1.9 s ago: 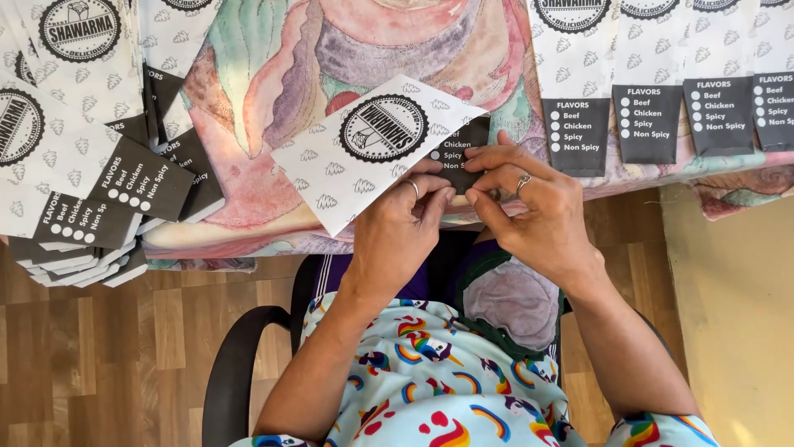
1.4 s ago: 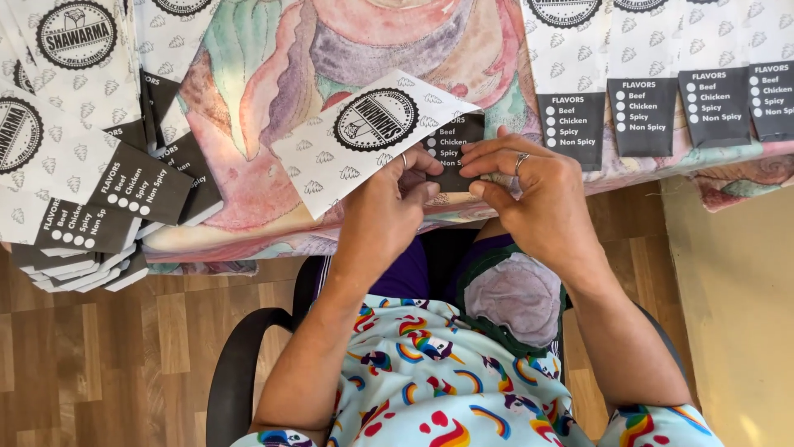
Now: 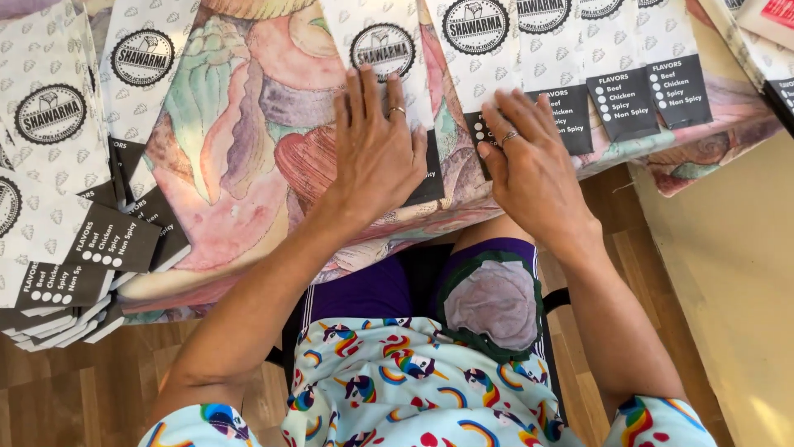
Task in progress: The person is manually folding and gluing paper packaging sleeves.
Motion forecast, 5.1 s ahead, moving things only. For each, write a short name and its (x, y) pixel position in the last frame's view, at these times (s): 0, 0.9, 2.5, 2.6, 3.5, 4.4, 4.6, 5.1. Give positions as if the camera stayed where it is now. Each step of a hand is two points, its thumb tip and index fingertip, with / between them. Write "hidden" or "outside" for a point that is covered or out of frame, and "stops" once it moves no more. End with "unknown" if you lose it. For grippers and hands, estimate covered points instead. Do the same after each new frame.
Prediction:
shawarma paper sleeve: (387, 81) (420, 90) (418, 83) stops
left hand: (424, 125)/(394, 74) outside unknown
right hand: (484, 144)/(484, 102) (461, 125)/(472, 58) outside outside outside outside outside outside

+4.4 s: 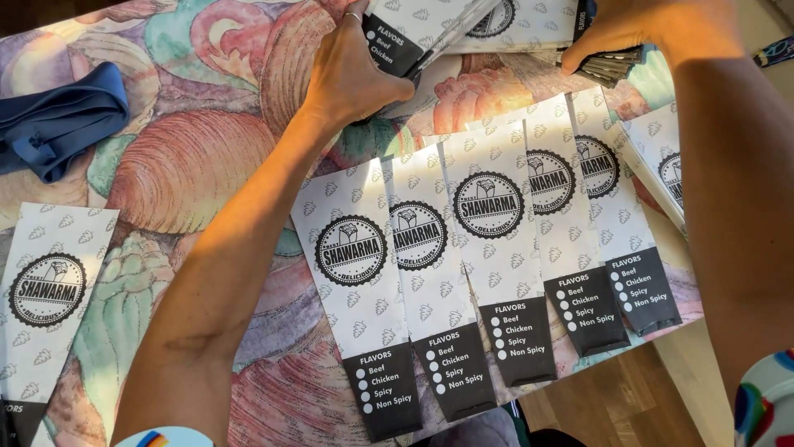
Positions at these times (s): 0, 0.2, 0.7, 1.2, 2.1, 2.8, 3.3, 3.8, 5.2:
shawarma paper sleeve: (40, 323) (40, 323) (40, 323) (40, 323) (40, 323) (40, 323) (40, 323) (40, 323) (298, 278)
stack of folded shawarma sleeves: (428, 25) (409, 20) (411, 19) outside outside (439, 24) (435, 30) (386, 83) hidden
stack of folded shawarma sleeves: (533, 25) (538, 18) (550, 21) (620, 37) (541, 14) (554, 33) (553, 33) hidden hidden
left hand: (402, 89)/(367, 11) (401, 76)/(368, 20) (404, 65)/outside unknown
right hand: (564, 71)/(602, 19) (564, 60)/(608, 18) (560, 65)/(583, 51) (539, 88)/(566, 48) (593, 63)/outside (591, 72)/outside (585, 77)/outside unknown

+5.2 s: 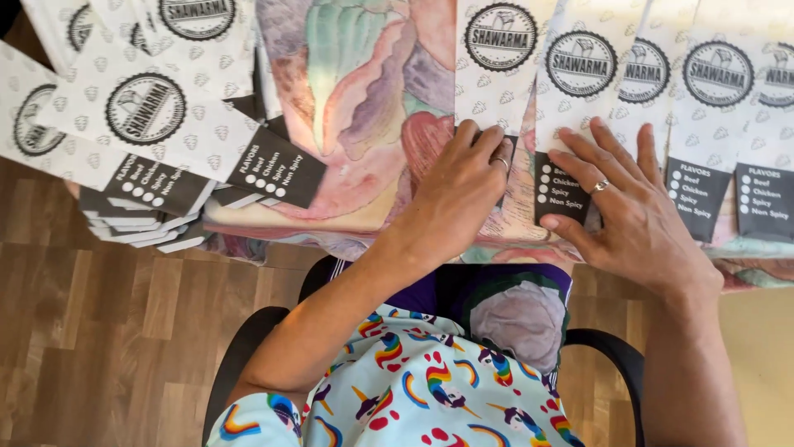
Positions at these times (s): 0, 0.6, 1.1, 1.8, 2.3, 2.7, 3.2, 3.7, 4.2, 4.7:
shawarma paper sleeve: (494, 84) (506, 102) (511, 105) (512, 105) (504, 102) (515, 103) stops
shawarma paper sleeve: (192, 128) (192, 128) (192, 128) (192, 128) (192, 128) (198, 125) (433, 90) (408, 106) (494, 91) (422, 109)
loose bunch of shawarma sleeves: (205, 43) (205, 43) (205, 43) (205, 43) (205, 43) (205, 43) (205, 43) (205, 43) (205, 43) (244, 73)
left hand: (472, 183)/(489, 180) (516, 191)/(517, 181) (506, 227)/(501, 223) (482, 217)/(509, 203) (481, 219)/(504, 194) (324, 197)/(295, 134) (414, 182)/(446, 151) (39, 191)/(4, 177) (8, 125)/(13, 128) (269, 57)/(128, 15)
right hand: (544, 224)/(550, 152) (549, 221)/(564, 174) (527, 230)/(529, 225) (544, 219)/(533, 214) (569, 209)/(571, 194) (508, 219)/(502, 196) (515, 215)/(505, 192) (422, 229)/(413, 210) (570, 174)/(549, 189) (532, 196)/(552, 161)

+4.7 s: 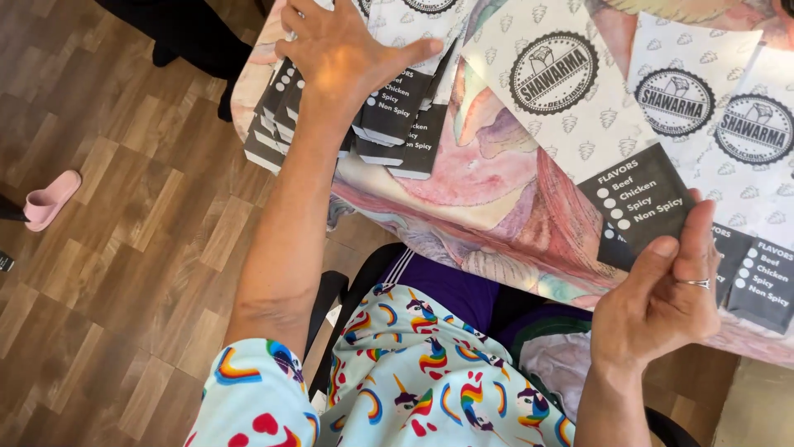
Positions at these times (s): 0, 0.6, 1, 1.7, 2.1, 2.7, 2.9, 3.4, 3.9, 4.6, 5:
shawarma paper sleeve: (586, 124) (583, 131) (602, 133) (615, 130) stops
shawarma paper sleeve: hidden (441, 92) (441, 92) (441, 92) (441, 92) (441, 92) (441, 92) (494, 134) (504, 103) (552, 107) (562, 105)
loose bunch of shawarma sleeves: (409, 50) (409, 33) (409, 33) (409, 33) (411, 31) (447, 69) (438, 73) (442, 73) (374, 34) (361, 40) (361, 40)
left hand: (438, 40)/outside (606, 191)/(576, 147) (574, 204)/(599, 140) (579, 244)/(602, 181) (430, 109)/(438, 59) (474, 157)/(491, 104) (454, 79)/(400, 22) (475, 118)/(415, 87) (405, 67)/outside (506, 235)/(507, 212) (515, 233)/(517, 214)
right hand: (673, 241)/(715, 212) (623, 238)/(647, 216) (631, 258)/(639, 235) (629, 256)/(643, 233) (581, 255)/(588, 217) (544, 244)/(553, 206) (471, 240)/(471, 194) (491, 232)/(472, 197) (482, 223)/(489, 193) (533, 249)/(565, 223) (523, 243)/(540, 221)

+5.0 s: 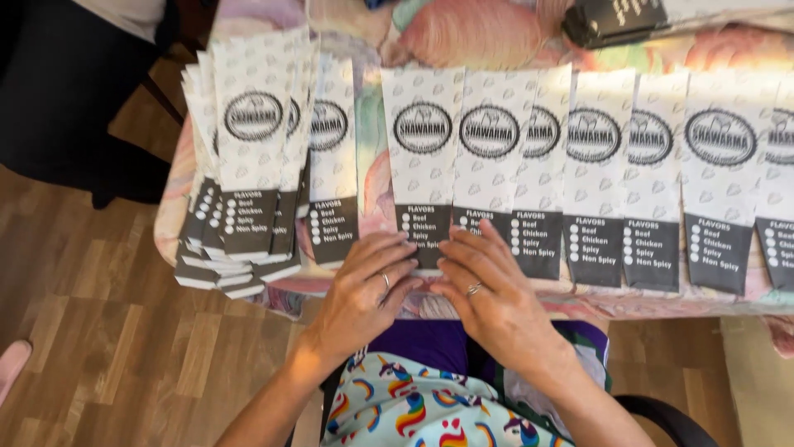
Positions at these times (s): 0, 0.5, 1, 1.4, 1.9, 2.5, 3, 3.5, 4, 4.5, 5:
shawarma paper sleeve: (331, 165) (331, 165) (331, 165) (331, 165) (331, 165) (331, 165) (334, 160) (364, 169) (379, 167) stops
left hand: (425, 280)/(420, 263) (419, 275)/(418, 268) (403, 266)/(416, 257) (409, 268)/(416, 254) (409, 264)/(414, 255) (404, 264)/(412, 251) (333, 253)/(347, 200) (369, 252)/(390, 212) (366, 245)/(389, 216) (370, 277)/(368, 267) (366, 262)/(365, 262)
right hand: (432, 287)/(438, 265) (438, 273)/(435, 272) (441, 268)/(441, 263) (442, 265)/(438, 260) (426, 265)/(439, 265) (439, 263)/(436, 259) (466, 269)/(431, 250) (440, 268)/(429, 256) (447, 268)/(427, 252) (379, 276)/(389, 271) (392, 268)/(397, 270)

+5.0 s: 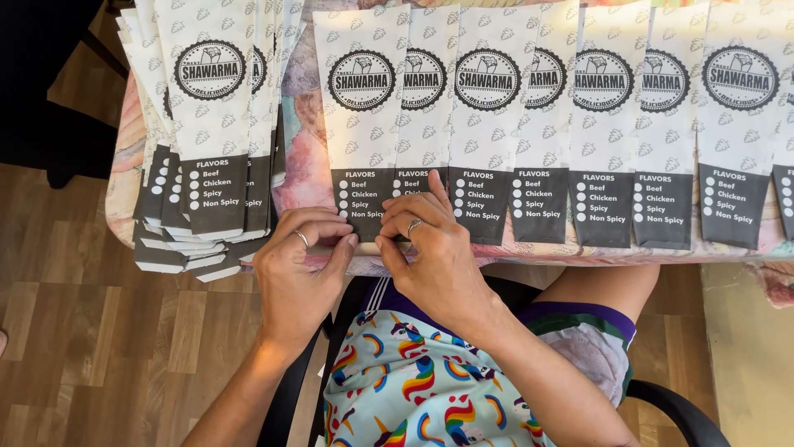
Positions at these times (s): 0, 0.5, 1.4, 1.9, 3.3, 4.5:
shawarma paper sleeve: (362, 127) (371, 126) (414, 129) stops
left hand: (351, 230)/(349, 230) (339, 238)/(354, 227) (716, 217)/(729, 200) (792, 223)/(781, 220) (787, 234)/(789, 210) (759, 198)/outside
right hand: (380, 236)/(385, 238) (396, 235)/(376, 231) outside outside outside outside

